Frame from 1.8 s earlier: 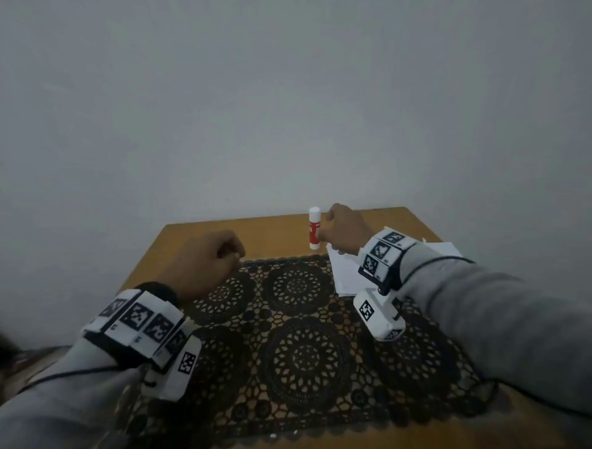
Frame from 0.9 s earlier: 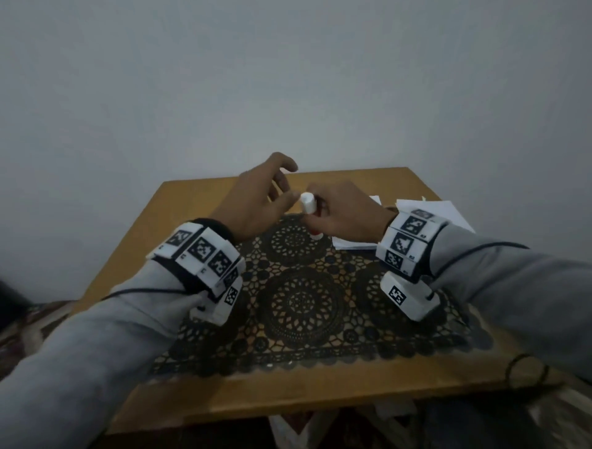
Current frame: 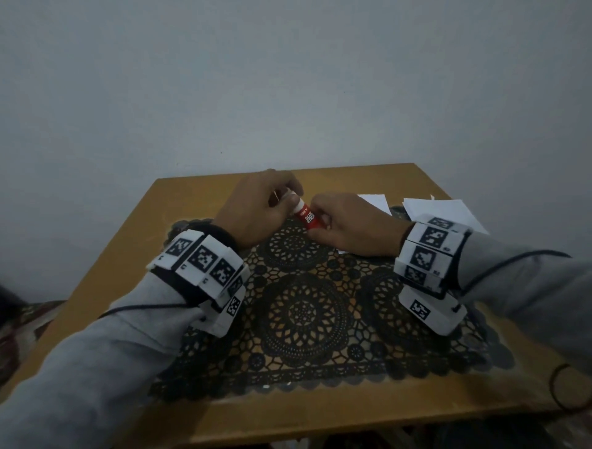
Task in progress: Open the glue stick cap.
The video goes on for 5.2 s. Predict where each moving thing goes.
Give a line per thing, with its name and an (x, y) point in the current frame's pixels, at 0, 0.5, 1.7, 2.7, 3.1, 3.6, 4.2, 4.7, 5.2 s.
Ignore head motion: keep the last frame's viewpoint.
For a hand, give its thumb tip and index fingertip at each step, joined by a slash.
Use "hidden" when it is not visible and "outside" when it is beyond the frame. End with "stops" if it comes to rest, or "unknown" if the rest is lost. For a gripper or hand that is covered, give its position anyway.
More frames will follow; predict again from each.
red and white glue stick: (309, 218) (311, 218) (316, 205) stops
white glue stick cap: (293, 201) (290, 199) (293, 188) (298, 200) (292, 197) (294, 203) (289, 193) stops
left hand: (295, 195)/(300, 192) (304, 194)/(288, 203) (296, 195)/(306, 182) (299, 183)/(291, 205) (304, 204)/(301, 191) (300, 183)/(290, 213) (302, 188)/(298, 194) (309, 201)/(299, 197) (308, 204)/(297, 202)
right hand: (304, 232)/(314, 220) (307, 228)/(314, 217) (306, 221)/(316, 202) (316, 208)/(317, 197) (314, 208)/(320, 203) (313, 209)/(316, 202) (313, 205)/(316, 198) (315, 209)/(321, 206) (315, 208)/(318, 202)

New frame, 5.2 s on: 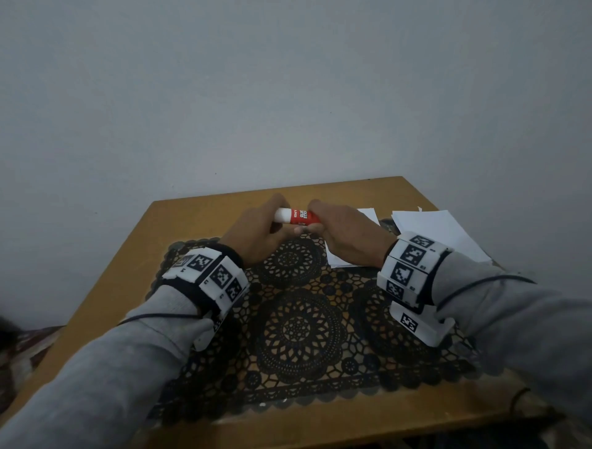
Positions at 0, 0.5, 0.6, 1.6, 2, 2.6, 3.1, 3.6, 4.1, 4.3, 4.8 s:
red and white glue stick: (305, 218) (305, 217) (309, 219) (343, 175) (320, 183) (312, 186) (301, 212) (302, 213) (292, 216) (292, 217) (303, 218)
white glue stick cap: (282, 216) (282, 215) (284, 214) (162, 195) (169, 206) (178, 219) (183, 227) stops
left hand: (299, 222)/(288, 220) (298, 220)/(288, 221) (302, 214)/(289, 221) (180, 199)/(165, 210) (181, 211)/(177, 210) (192, 223)/(186, 204) (302, 200)/(305, 203) (307, 210)/(300, 205) (292, 213)/(283, 211) (294, 213)/(283, 212) (303, 212)/(289, 212)
right hand: (306, 225)/(309, 219) (302, 227)/(303, 215) (300, 227)/(305, 221) (338, 188)/(351, 188) (322, 193)/(320, 188) (310, 196)/(308, 182) (301, 227)/(306, 207) (306, 237)/(330, 222) (309, 232)/(311, 233) (315, 228)/(312, 240) (335, 212)/(316, 245)

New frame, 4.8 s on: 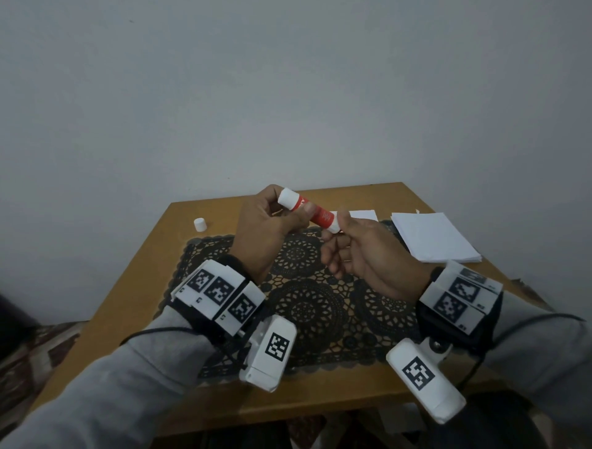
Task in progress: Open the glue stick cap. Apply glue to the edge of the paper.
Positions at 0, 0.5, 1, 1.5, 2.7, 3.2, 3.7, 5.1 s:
red and white glue stick: (311, 212) (309, 215) (355, 185) (367, 183) (370, 182) (363, 191) (295, 261) (286, 262)
white paper sheet: (362, 217) (362, 217) (362, 217) (370, 230) (317, 272) (303, 289) (302, 291) (295, 292)
left hand: (311, 207)/(298, 206) (310, 212)/(297, 209) (340, 206)/(331, 198) (360, 261)/(361, 243) (272, 256)/(280, 257) (243, 274)/(269, 285) (279, 330)/(297, 298) (290, 329)/(298, 303)
right hand: (338, 207)/(321, 236) (332, 216)/(317, 232) (358, 200)/(360, 196) (370, 195)/(374, 190) (371, 194)/(376, 191) (365, 202)/(364, 191) (291, 246)/(301, 253) (275, 242)/(289, 243)

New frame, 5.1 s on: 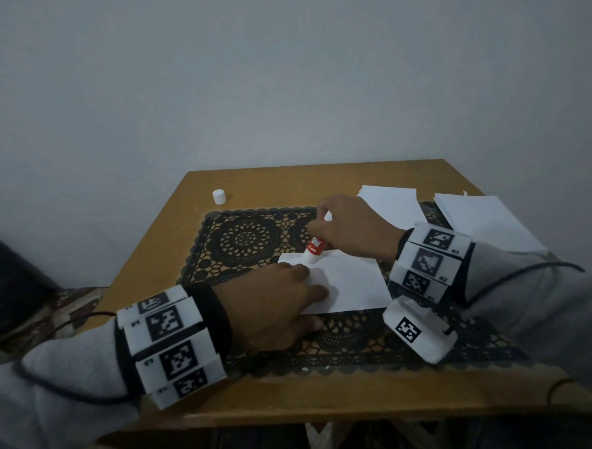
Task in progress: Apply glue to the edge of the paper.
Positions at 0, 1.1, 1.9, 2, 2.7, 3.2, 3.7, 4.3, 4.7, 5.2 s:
red and white glue stick: (317, 243) hidden hidden hidden (420, 246) (427, 237) (361, 229) (360, 252) (377, 281) (415, 266)
white paper sheet: (337, 282) (335, 284) (335, 285) (335, 285) (331, 281) (319, 260) (325, 284) (326, 284) (325, 285) (339, 273)
left hand: (323, 321)/(330, 291) (327, 292)/(361, 253) (328, 291)/(362, 253) (329, 292)/(361, 255) (343, 284)/(339, 245) (322, 240)/(330, 200) (317, 285)/(318, 244) (320, 288)/(319, 246) (319, 288)/(319, 247) (304, 259)/(327, 250)
right hand: (307, 220)/(321, 223) (358, 232)/(368, 231) (353, 250)/(368, 249) (354, 256)/(369, 255) (394, 222)/(411, 231) (402, 220)/(414, 229) (348, 221)/(353, 222) (344, 253)/(345, 252) (357, 279)/(356, 284) (387, 252)/(396, 269)

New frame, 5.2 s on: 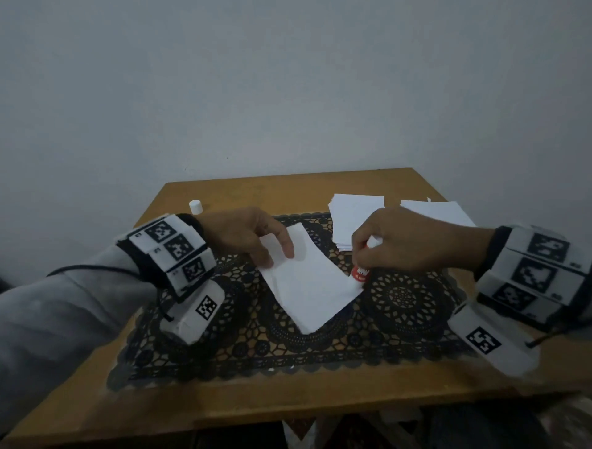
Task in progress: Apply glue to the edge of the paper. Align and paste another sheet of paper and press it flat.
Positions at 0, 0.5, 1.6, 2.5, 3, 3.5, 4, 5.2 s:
red and white glue stick: (363, 267) (360, 242) (358, 267) (308, 186) (305, 190) stops
white paper sheet: (439, 214) (439, 214) (439, 214) (439, 214) (439, 214) (439, 214) (455, 228) (464, 231)
left hand: (273, 265)/(294, 256) (279, 267)/(292, 258) (269, 259)/(295, 266) (270, 280)/(287, 261) (273, 279)/(291, 261) (282, 280)/(292, 266) (278, 282)/(285, 273) (284, 283)/(288, 267)
right hand: (347, 256)/(356, 272) (352, 235)/(355, 245) (358, 261)/(353, 267) (304, 198)/(310, 187) (301, 201)/(310, 185) (412, 220)/(409, 208) (439, 256)/(429, 245) (458, 195)/(470, 195)

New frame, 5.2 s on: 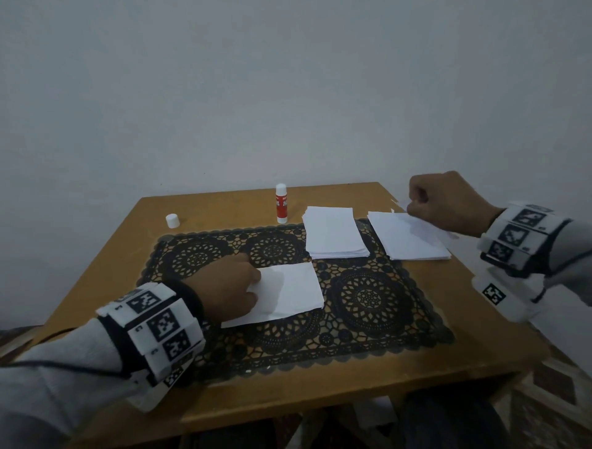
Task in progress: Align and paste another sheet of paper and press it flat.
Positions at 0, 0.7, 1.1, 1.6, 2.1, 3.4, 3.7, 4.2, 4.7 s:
white paper sheet: (277, 293) (279, 316) (279, 316) (276, 305) (273, 295) (268, 296) (269, 295) (276, 295) (281, 293)
white paper sheet: (408, 234) (271, 274) (273, 285) (271, 289) (272, 293) (265, 294) (267, 293) (276, 293) (281, 291)
left hand: (260, 290)/(264, 275) (235, 257)/(233, 261) (236, 274)/(230, 276) (238, 279)/(228, 283) (255, 301)/(263, 263) (253, 313)/(262, 274) (253, 314)/(262, 274) (260, 318)/(267, 274) (281, 310)/(276, 275)
right hand: (414, 206)/(423, 206) (313, 256)/(316, 250) (310, 271)/(323, 273) (308, 276)/(320, 279) (306, 278)/(321, 271) (282, 340)/(284, 286) (287, 340)/(285, 288) (301, 301)/(293, 266) (300, 301)/(291, 266)

